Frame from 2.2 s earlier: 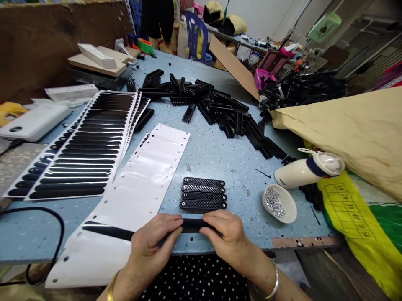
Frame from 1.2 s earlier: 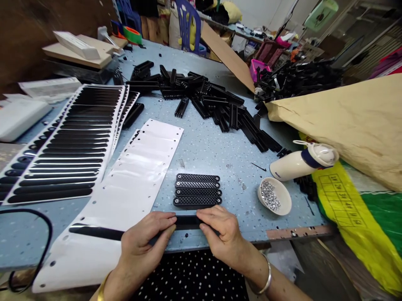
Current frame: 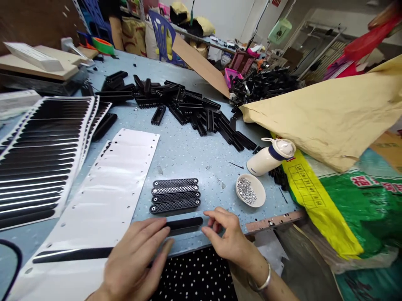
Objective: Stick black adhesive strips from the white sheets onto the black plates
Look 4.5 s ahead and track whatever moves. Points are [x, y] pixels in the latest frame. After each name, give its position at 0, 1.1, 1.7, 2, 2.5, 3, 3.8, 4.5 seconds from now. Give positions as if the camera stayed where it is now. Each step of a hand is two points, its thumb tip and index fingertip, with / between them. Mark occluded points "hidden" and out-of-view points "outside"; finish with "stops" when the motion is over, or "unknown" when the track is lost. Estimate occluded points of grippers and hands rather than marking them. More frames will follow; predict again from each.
left hand: [169, 236]/[175, 228] [181, 227]/[192, 214] [180, 228]/[190, 212] [181, 228]/[191, 213] [181, 228]/[192, 216] [182, 227]/[193, 219] stops
right hand: [205, 228]/[202, 216] [200, 219]/[200, 223] stops

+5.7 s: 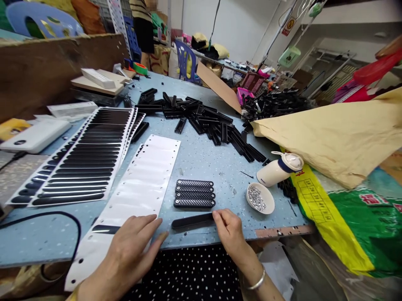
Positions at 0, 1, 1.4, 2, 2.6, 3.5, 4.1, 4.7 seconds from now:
black plastic plate: [194, 223] [192, 228] [192, 228] [192, 228] [192, 228] [192, 228] [192, 222] [186, 227]
black adhesive strip: [194, 220] [192, 225] [192, 225] [192, 225] [192, 225] [192, 225] [192, 219] [186, 226]
black adhesive strip: [113, 230] [113, 230] [122, 256] [132, 254] [156, 200] [196, 207] [219, 211] [192, 211]
nearly empty white backing sheet: [135, 196] [137, 201] [137, 210] [139, 213] [132, 203] [124, 194] stops
left hand: [164, 230]/[167, 219] [64, 273]/[62, 288] [80, 282]/[85, 284] [97, 272]/[106, 264] [98, 240]/[100, 230] [117, 233]/[132, 217] [173, 225]/[173, 215] [187, 203]/[183, 215]
right hand: [215, 212]/[214, 221] [111, 266]/[110, 249] [126, 280]/[117, 273] [118, 267]/[116, 253] [151, 186]/[146, 193] [131, 188]/[131, 192] [213, 210]/[208, 204] [195, 215]/[194, 205]

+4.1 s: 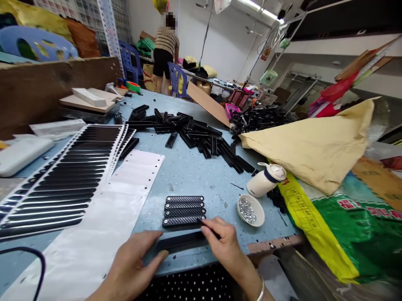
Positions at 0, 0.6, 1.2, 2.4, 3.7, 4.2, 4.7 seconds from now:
black plastic plate: [183, 222] [183, 222] [183, 222] [176, 230] stops
black adhesive strip: [210, 228] [184, 228] [203, 217] [175, 225] stops
left hand: [162, 250]/[162, 237] [177, 222]/[173, 237] [162, 224]/[161, 219] [160, 230]/[166, 227] [162, 230]/[169, 226] [172, 225]/[169, 226] [170, 220]/[169, 229]
right hand: [204, 228]/[199, 222] [185, 236]/[184, 224] [206, 220]/[203, 216] [189, 227]/[183, 227] [186, 227]/[182, 226] stops

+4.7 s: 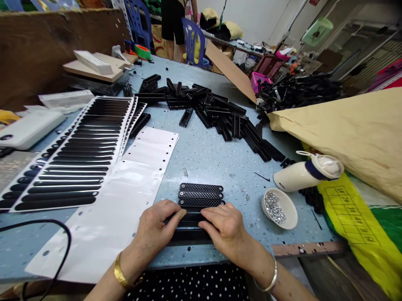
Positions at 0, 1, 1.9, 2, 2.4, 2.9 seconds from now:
left hand: [183, 210]/[183, 219] [184, 210]/[183, 216] [186, 219]/[187, 212] stops
right hand: [201, 221]/[197, 216] [212, 222]/[206, 215] [217, 219]/[216, 214] [217, 218]/[217, 215] [220, 211]/[219, 223] [208, 210]/[212, 225]

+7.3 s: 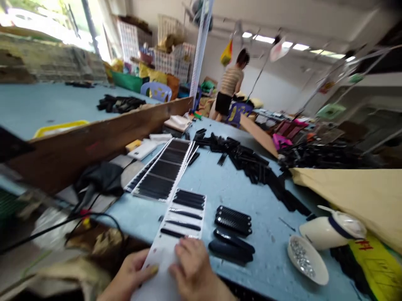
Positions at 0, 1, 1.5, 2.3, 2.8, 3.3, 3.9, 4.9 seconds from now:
black adhesive strip: [176, 234] [169, 256] [178, 241] [226, 245] [237, 238] [249, 234] [247, 229] [232, 223]
white sheet with several black strips: [174, 244] [171, 262] [173, 255] [176, 219] stops
right hand: [171, 268]/[171, 253] [169, 262]/[169, 250] [179, 238]/[172, 252] [224, 247]/[222, 242] [255, 249]/[250, 241] [257, 240]/[253, 238] [257, 235]/[253, 230] [245, 231]/[241, 226]

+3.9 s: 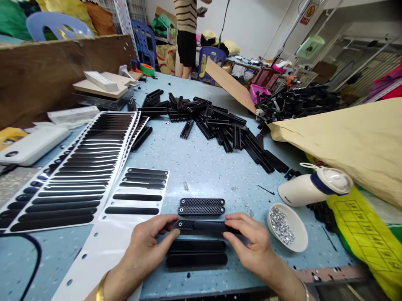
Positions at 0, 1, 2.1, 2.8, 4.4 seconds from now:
black plastic plate: [200, 227] [194, 229] [195, 227] [198, 227] [180, 261]
black adhesive strip: [215, 227] [193, 225] [195, 222] [198, 224] [180, 257]
white sheet with several black strips: [122, 230] [122, 230] [122, 230] [122, 230] outside
left hand: [177, 228]/[179, 219] [175, 228]/[181, 223] [176, 227]/[183, 225] [177, 226]/[184, 224] outside
right hand: [228, 231]/[223, 226] [213, 229]/[206, 225] [209, 228]/[204, 223] [215, 229]/[211, 217] unknown

